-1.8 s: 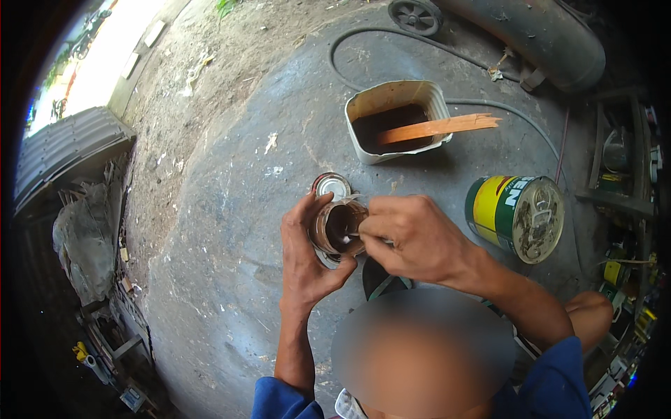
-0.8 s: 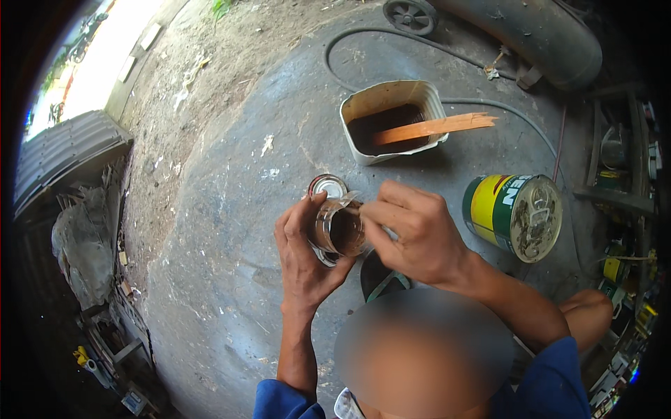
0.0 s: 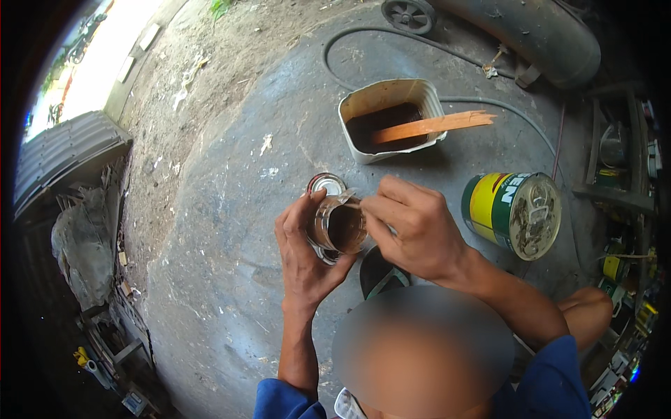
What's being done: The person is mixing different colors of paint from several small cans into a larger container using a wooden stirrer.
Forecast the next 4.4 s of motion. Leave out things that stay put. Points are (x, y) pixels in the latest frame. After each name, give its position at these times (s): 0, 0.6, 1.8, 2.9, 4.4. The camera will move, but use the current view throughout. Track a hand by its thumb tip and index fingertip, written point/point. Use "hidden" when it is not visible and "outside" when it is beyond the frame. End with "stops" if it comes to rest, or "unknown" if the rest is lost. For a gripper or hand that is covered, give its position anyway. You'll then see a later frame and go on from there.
brown-stained paint cup: (340, 225) (338, 222) (351, 221) (347, 218) (277, 224)
small thin mixing stick: (352, 205) (350, 202) (365, 203) (368, 226) (280, 215)
left hand: (350, 242)/(308, 192) (351, 241)/(309, 193) (359, 238)/(322, 192) (356, 237)/(315, 193) (293, 241)/(238, 221)
right hand: (370, 225)/(379, 228) (369, 223)/(376, 225) (382, 218)/(383, 215) (377, 216)/(379, 214) (312, 211)/(308, 203)

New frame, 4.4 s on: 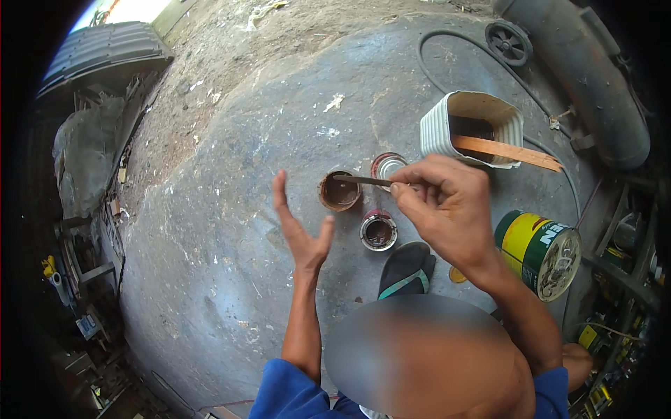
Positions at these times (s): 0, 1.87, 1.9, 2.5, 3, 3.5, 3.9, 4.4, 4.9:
small thin mixing stick: (363, 180) (343, 197) (346, 195) hidden hidden hidden hidden hidden hidden
long wooden stirrer: (506, 152) (506, 152) (506, 152) (511, 147) (555, 165) (591, 180) (558, 177) (565, 170) (552, 162)
left hand: (339, 212)/(283, 172) (247, 251)/(302, 203) (247, 251)/(303, 203) (273, 201)/(356, 151) (318, 129)/(407, 95) (356, 70)/(428, 54) (382, 77)/(459, 67) (364, 95)/(456, 75) (378, 112)/(438, 98)
right hand: (402, 189)/(399, 179) (364, 206)/(362, 197) (364, 205)/(363, 199) (540, 143)/(537, 154) (579, 173)/(575, 168) unknown

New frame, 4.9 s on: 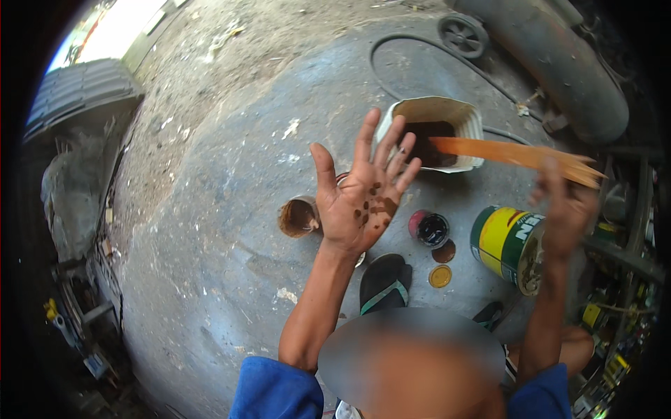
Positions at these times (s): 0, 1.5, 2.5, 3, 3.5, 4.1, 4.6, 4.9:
long wooden stirrer: (514, 154) (481, 136) (480, 136) (481, 134) (484, 131) (488, 147) (486, 151) (494, 134)
left hand: (311, 142)/(378, 111) (393, 141)/(374, 117) (408, 149)/(390, 127) stops
right hand: (551, 160)/(544, 161) (476, 139)/(475, 139) (479, 138)/(477, 142) (480, 135)/(478, 139) (481, 133)/(479, 138) (482, 142)/(481, 146) (478, 143)/(477, 149) (483, 135)/(481, 137)

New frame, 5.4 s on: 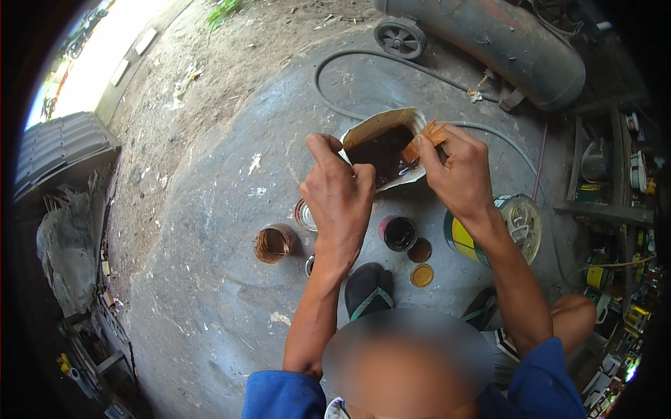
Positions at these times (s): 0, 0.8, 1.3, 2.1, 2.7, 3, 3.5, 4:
long wooden stirrer: (423, 141) (421, 141) (394, 149) (392, 141) (371, 143) (391, 148) (378, 154) (426, 139)
white plastic mixing container: (384, 149) (376, 147) (360, 145) (355, 147) (357, 146) (355, 147) (355, 148) (363, 154)
left hand: (355, 164)/(334, 149) (340, 160)/(317, 146) (313, 148)/(292, 132) (308, 147)/(286, 137) (308, 148)/(287, 137) (307, 148)/(286, 139) (307, 148)/(285, 141) (315, 135)/(281, 121)
right hand: (421, 139)/(422, 142) (417, 138)/(420, 145) (389, 148)/(396, 153) (388, 141)/(393, 148) (375, 142)/(379, 147) (386, 144)/(393, 152) (385, 148)/(386, 154) (441, 132)/(439, 143)

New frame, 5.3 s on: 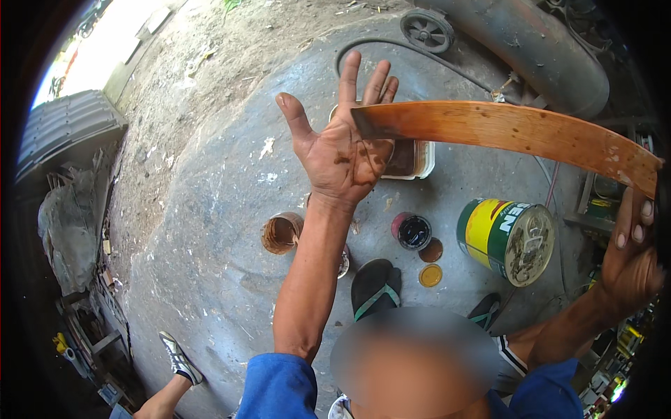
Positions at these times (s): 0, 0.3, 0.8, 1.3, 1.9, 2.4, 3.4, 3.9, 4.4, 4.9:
long wooden stirrer: (512, 127) (507, 129) (530, 113) (439, 149) (408, 145) (406, 142) (405, 135) (442, 145) (509, 158) (463, 174)
small maroon paint can with silver rim: (344, 262) (344, 262) (344, 262) (344, 262) (344, 262) (344, 262) (333, 262) (332, 264) (330, 215) (348, 203)
left hand: (267, 109)/(358, 55) (278, 109)/(371, 62) (276, 126)/(362, 74) (261, 163)/(335, 109) (284, 208)/(312, 180) (318, 263)/(301, 242) (350, 271)/(304, 243) (355, 273)/(304, 239) (355, 228)/(295, 176) (360, 218)/(319, 169)

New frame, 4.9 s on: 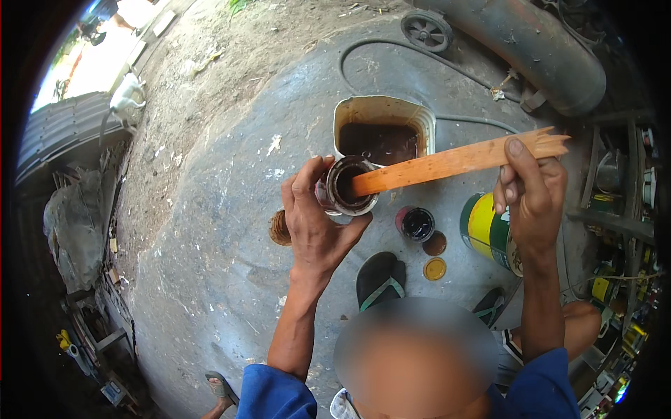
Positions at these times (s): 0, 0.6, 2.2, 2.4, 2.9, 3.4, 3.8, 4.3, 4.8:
long wooden stirrer: (459, 160) (445, 148) (404, 124) (420, 131) (413, 137) (400, 136) (408, 135) (401, 133) (398, 131)
small maroon paint can with silver rim: (349, 186) (335, 165) (335, 266) (344, 261) stops
round silver can lid: (336, 197) (336, 197) (336, 197) (336, 197) (347, 227) (348, 227) (347, 227) (335, 205) (329, 209)
left hand: (362, 208)/(323, 159) (362, 186)/(306, 142) (349, 277)/(317, 251) (353, 261)/(331, 236) (352, 243)/(340, 225) (350, 240)/(341, 226) (357, 246)/(337, 225) (343, 223)/(322, 199) (336, 227)/(314, 207)
right hand: (511, 143)/(502, 161) (528, 141)/(521, 146) (407, 128)/(404, 125) (416, 129)/(419, 129) (413, 131)/(414, 130) (403, 132)/(406, 139) (409, 130)/(411, 134) (402, 130)/(407, 135) (402, 127)/(404, 139)

